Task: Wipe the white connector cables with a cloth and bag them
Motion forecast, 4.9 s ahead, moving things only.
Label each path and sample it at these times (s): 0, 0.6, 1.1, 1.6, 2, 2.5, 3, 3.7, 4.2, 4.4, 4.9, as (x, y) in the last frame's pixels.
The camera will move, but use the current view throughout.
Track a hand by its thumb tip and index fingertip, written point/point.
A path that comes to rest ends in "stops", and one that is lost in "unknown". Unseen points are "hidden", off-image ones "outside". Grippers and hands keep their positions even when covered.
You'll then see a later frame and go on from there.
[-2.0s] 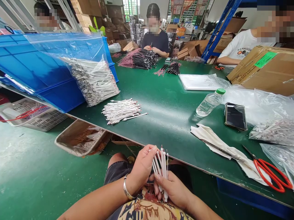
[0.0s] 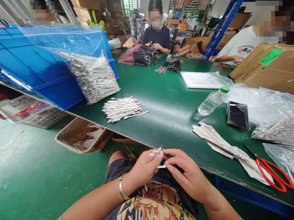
bunch of white connector cables: (156, 161) (157, 162) (157, 161) (156, 161) (156, 160) (161, 164) (157, 161) stops
left hand: (164, 153)/(166, 163) (165, 157)/(157, 168) (165, 156)/(165, 166) (166, 157)/(160, 168) (164, 155)/(166, 164) (171, 162)/(173, 171) (167, 158)/(164, 171) (165, 157)/(167, 166) (163, 156)/(165, 166) (163, 157)/(159, 169) (164, 158)/(158, 169)
right hand: (170, 163)/(165, 164) (168, 155)/(163, 158) (169, 153)/(165, 157) (169, 158)/(161, 154) (208, 150)/(205, 144) (179, 161)/(173, 159) (170, 156)/(167, 164) (170, 153)/(164, 151) (171, 161)/(163, 154) (172, 164)/(163, 158) (169, 161)/(168, 158)

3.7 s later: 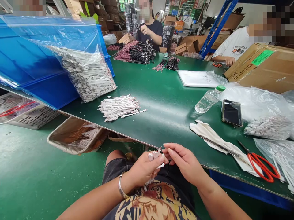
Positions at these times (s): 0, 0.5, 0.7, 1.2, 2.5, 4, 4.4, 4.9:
left hand: (164, 156)/(167, 164) (162, 155)/(164, 164) (163, 155)/(158, 167) (164, 156)/(157, 167) (167, 159)/(158, 172) (166, 160)/(162, 171) (167, 161)/(169, 170) (168, 162)/(169, 171)
right hand: (169, 151)/(163, 149) (171, 159)/(162, 153) (171, 162)/(163, 156) (169, 159)/(167, 156) (168, 158)/(163, 159) (165, 154)/(163, 158) (166, 153)/(164, 158) (169, 154)/(166, 158)

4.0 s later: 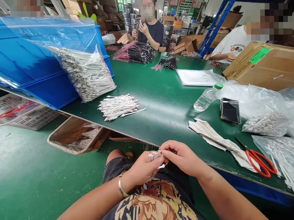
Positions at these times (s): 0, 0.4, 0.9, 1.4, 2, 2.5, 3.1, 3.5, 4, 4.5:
left hand: (165, 157)/(162, 168) (166, 158)/(168, 166) (167, 159)/(168, 168) (166, 159)/(158, 169) (165, 157)/(164, 168) (166, 158)/(162, 169) (165, 158)/(160, 169) (165, 158)/(158, 169) (162, 154)/(164, 161) (164, 157)/(165, 165)
right hand: (164, 151)/(162, 155) (165, 150)/(164, 155) (168, 151)/(165, 155) (169, 159)/(164, 158) (173, 155)/(167, 158) (173, 156)/(165, 154) (171, 155)/(164, 150) (168, 158)/(163, 157) (171, 154)/(167, 157) (170, 157)/(164, 157)

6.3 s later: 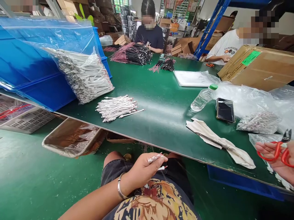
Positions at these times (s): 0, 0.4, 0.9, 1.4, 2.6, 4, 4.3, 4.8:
bunch of white connector cables: (155, 161) (155, 161) (154, 165) (151, 163) (148, 163) (134, 163) (133, 162) (133, 158)
red-handled scissors: hidden (205, 179) (179, 173) (174, 170) (170, 167) (156, 164) (156, 164) (179, 147)
left hand: (163, 158)/(167, 162) (164, 159)/(168, 163) (163, 165)/(166, 172) (159, 164)/(163, 170) (156, 163)/(161, 168) (142, 160)/(148, 166) (142, 160)/(147, 166) (142, 153)/(146, 158)

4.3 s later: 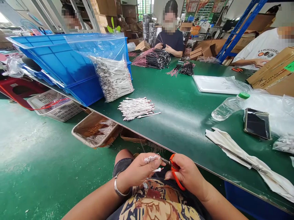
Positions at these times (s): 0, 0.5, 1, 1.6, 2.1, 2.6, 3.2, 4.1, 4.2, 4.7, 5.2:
bunch of white connector cables: (152, 161) (152, 157) (149, 148) (166, 144) (166, 154) (168, 151) (166, 147) (167, 142) (166, 142) (168, 144) (168, 138)
red-handled scissors: (174, 167) (198, 155) (240, 149) stops
left hand: (160, 161)/(164, 167) (161, 154)/(163, 160) (160, 140)/(163, 146) (177, 141)/(175, 150) (180, 147)/(177, 152) (181, 144)/(181, 150) (175, 137)/(172, 142) (174, 137)/(172, 141) (176, 137)/(172, 141) (177, 130)/(176, 136) (172, 128)/(172, 127)
right hand: (165, 172)/(175, 171) (194, 158)/(197, 153) (203, 167)/(195, 162) (177, 148)/(173, 140) (180, 143)/(176, 147) (180, 135)/(178, 133) (177, 133)/(176, 130) (180, 136)/(177, 137) (183, 135)/(181, 137) (171, 158)/(163, 160) (172, 150)/(168, 153)

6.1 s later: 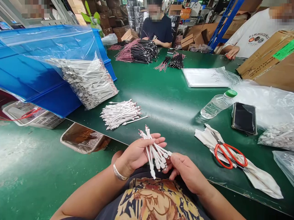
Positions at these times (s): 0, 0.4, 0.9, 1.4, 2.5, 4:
bunch of white connector cables: (155, 152) (155, 150) (153, 149) (153, 149) (160, 151) (162, 159)
left hand: (156, 141)/(159, 135) (156, 141)/(159, 135) (154, 138)/(157, 132) (153, 137)/(156, 131) (165, 179)/(181, 173) (159, 156)/(164, 145)
right hand: (169, 157)/(163, 163) (167, 156)/(161, 159) (159, 165)/(156, 162) (158, 165)/(157, 170) (155, 181)/(149, 179) (155, 170)/(150, 180)

